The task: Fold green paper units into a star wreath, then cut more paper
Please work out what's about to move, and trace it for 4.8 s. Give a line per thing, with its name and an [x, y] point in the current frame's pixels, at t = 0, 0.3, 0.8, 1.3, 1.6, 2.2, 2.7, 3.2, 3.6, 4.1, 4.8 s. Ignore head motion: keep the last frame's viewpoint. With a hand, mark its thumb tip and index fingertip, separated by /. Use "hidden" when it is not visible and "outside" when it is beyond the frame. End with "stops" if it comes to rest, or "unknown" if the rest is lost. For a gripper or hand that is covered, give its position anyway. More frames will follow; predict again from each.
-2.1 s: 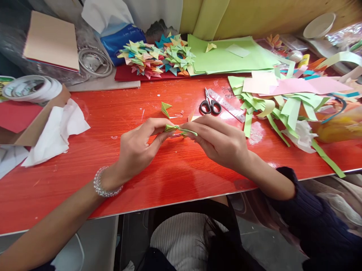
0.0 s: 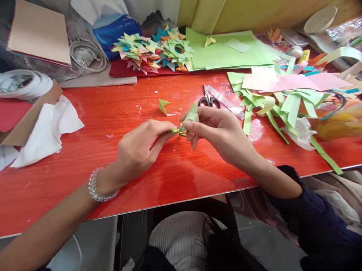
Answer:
partial green and pink paper star wreath: [179, 132] [178, 135] [176, 134] [175, 132] [173, 130] [176, 145] [172, 152] [170, 154] [170, 153] [170, 153] [168, 147]
green folded paper unit: [191, 117] [191, 119] [191, 118] [191, 121] [191, 118] [186, 119] [182, 126] [182, 127] [182, 127] [179, 129] [171, 118]
left hand: [171, 137]/[179, 130] [172, 139]/[184, 133] [171, 138]/[184, 132] [171, 139]/[180, 130] [172, 136]/[176, 127] [179, 130]/[176, 122] [178, 129]/[176, 137] [177, 129]/[176, 133] [177, 130]/[178, 133] [178, 130]/[175, 132] [172, 123]/[166, 125]
right hand: [184, 120]/[184, 129] [185, 128]/[174, 121] [183, 126]/[172, 116] [182, 129]/[176, 119] [185, 121]/[174, 120] [186, 118]/[185, 130] [177, 127]/[187, 133] [173, 130]/[184, 136] [173, 128]/[184, 136] [181, 118]/[185, 122] [190, 108]/[192, 116]

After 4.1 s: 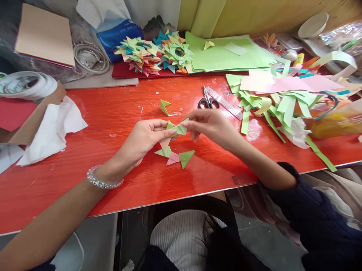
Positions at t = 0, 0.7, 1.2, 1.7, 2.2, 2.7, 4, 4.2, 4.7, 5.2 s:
partial green and pink paper star wreath: [172, 151] [170, 145] [182, 142] [183, 145] [182, 145] [184, 146] [183, 140] stops
green folded paper unit: [181, 128] [173, 117] [169, 119] [172, 122] [171, 122] [173, 121] [172, 123] [172, 122] [171, 123] [173, 125]
peach folded paper unit: hidden [188, 112] [189, 110] [187, 112] [188, 110] [190, 114] [194, 118] [193, 118] [191, 127] [192, 120]
left hand: [179, 128]/[177, 130] [174, 122]/[168, 124] [177, 124]/[174, 121] [179, 128]/[177, 124] [179, 127]/[177, 123] [178, 127]/[176, 124] [178, 128]/[175, 126] [178, 128]/[175, 126] [179, 128]/[174, 127] [176, 131]/[178, 127]
right hand: [183, 117]/[186, 121] [191, 108]/[193, 116] [190, 113]/[186, 107] [187, 115]/[184, 105] [191, 111]/[192, 110] [184, 116]/[184, 103] [191, 120]/[185, 121] [190, 121]/[183, 122] [192, 125]/[181, 129] [191, 121]/[182, 123]

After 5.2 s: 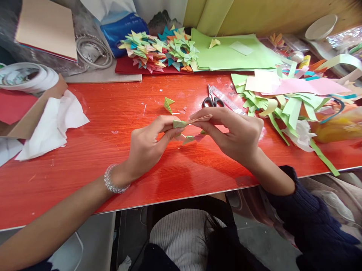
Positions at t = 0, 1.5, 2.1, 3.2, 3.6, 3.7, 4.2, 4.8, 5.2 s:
partial green and pink paper star wreath: [188, 138] [193, 155] [185, 155] [182, 149] [191, 143] [192, 143] [191, 146] [193, 141] [198, 142]
green folded paper unit: [179, 124] [181, 128] [178, 127] [167, 127] [175, 136] [176, 136] [174, 136] [176, 134] hidden
peach folded paper unit: [200, 119] [191, 123] [189, 126] [178, 120] [174, 122] [174, 121] [173, 122] [174, 120] [178, 123]
green folded paper unit: [168, 104] [168, 104] [168, 104] [174, 97] [199, 95] [201, 94] [206, 90] [216, 81] [201, 102]
left hand: [182, 130]/[183, 126] [192, 132]/[190, 133] [187, 129]/[186, 134] [181, 127]/[176, 126] [184, 131]/[179, 127] [184, 130]/[179, 128] [184, 125]/[179, 129] [182, 125]/[177, 128] [185, 130]/[185, 130]
right hand: [198, 121]/[189, 122] [187, 117]/[192, 125] [182, 128]/[190, 134] [172, 94]/[169, 95] [201, 102]/[199, 96] [201, 101]/[202, 96] [199, 94]/[190, 91] [206, 86]/[207, 82] [196, 110]/[196, 102]

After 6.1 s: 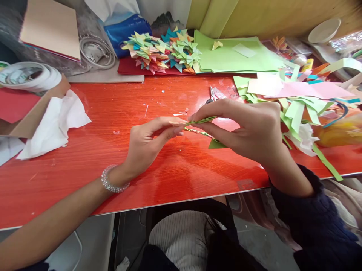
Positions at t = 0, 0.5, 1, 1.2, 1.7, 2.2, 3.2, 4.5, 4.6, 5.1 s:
partial green and pink paper star wreath: [197, 132] [197, 132] [195, 134] [193, 139] [193, 143] [193, 146] [190, 140] [214, 142] [214, 143] [193, 133]
peach folded paper unit: [178, 123] [179, 122] [180, 121] [181, 123] [182, 124] [181, 124] [180, 123] [182, 132] [183, 132] [185, 130]
green folded paper unit: [202, 120] [205, 113] [206, 115] [206, 116] [203, 125] [207, 113] [203, 121] [207, 127] [206, 129] [208, 125]
right hand: [203, 121]/[195, 121] [198, 121]/[194, 117] [200, 120]/[196, 119] [199, 121]/[197, 120] [202, 125]/[194, 129] [191, 122]/[194, 122] [196, 125]/[190, 125] [203, 128]/[197, 131] [202, 129]/[197, 132] [200, 126]/[194, 128]

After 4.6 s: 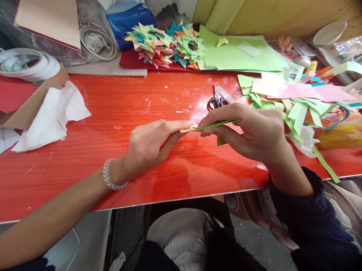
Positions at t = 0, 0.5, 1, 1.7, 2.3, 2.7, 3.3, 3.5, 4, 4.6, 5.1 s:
partial green and pink paper star wreath: [220, 140] [199, 130] [199, 136] [200, 139] [197, 142] [196, 140] [202, 138] [201, 137] [202, 136] [194, 125] [196, 123]
green folded paper unit: [215, 125] [218, 121] [217, 119] [219, 121] [217, 135] [216, 136] [214, 120] [218, 120] [218, 124] [220, 129] [225, 124]
left hand: [185, 133]/[192, 127] [186, 134]/[194, 127] [188, 131]/[194, 130] [189, 130]/[195, 130] [193, 132]/[194, 133] [192, 133]/[195, 134] [188, 129]/[194, 126] [188, 130]/[195, 129] [190, 131]/[195, 129] [186, 135]/[192, 129] [184, 137]/[195, 130]
right hand: [209, 126]/[203, 128] [207, 123]/[201, 124] [204, 129]/[198, 123] [206, 127]/[199, 125] [210, 131]/[198, 136] [209, 128]/[204, 138] [207, 128]/[194, 121] [208, 128]/[198, 121] [215, 130]/[196, 118] [208, 133]/[203, 130] [214, 130]/[202, 129]

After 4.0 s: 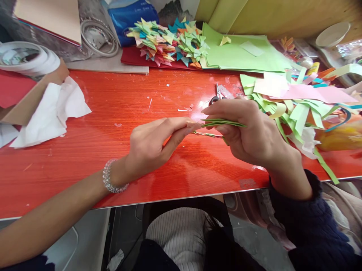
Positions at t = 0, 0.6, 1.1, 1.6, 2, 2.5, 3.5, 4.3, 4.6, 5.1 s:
partial green and pink paper star wreath: [206, 135] [198, 123] [200, 122] [201, 120] [200, 123] stops
peach folded paper unit: [195, 123] [191, 130] [193, 132] [195, 135] [194, 132] stops
green folded paper unit: [223, 123] [225, 128] [230, 123] [211, 128] [225, 125] [223, 128] stops
left hand: [194, 129]/[199, 128] [189, 134]/[196, 127] [187, 136]/[199, 129] [189, 138]/[202, 137] [190, 136]/[199, 132] [191, 134]/[196, 130] [189, 134]/[198, 129] [190, 136]/[201, 132] [191, 136]/[200, 130] [189, 137]/[202, 132]
right hand: [220, 128]/[200, 117] [212, 132]/[207, 129] [218, 129]/[206, 128] [224, 125]/[210, 130] [214, 128]/[208, 128] [215, 129]/[206, 130] [216, 130]/[203, 132] [217, 131]/[204, 136] stops

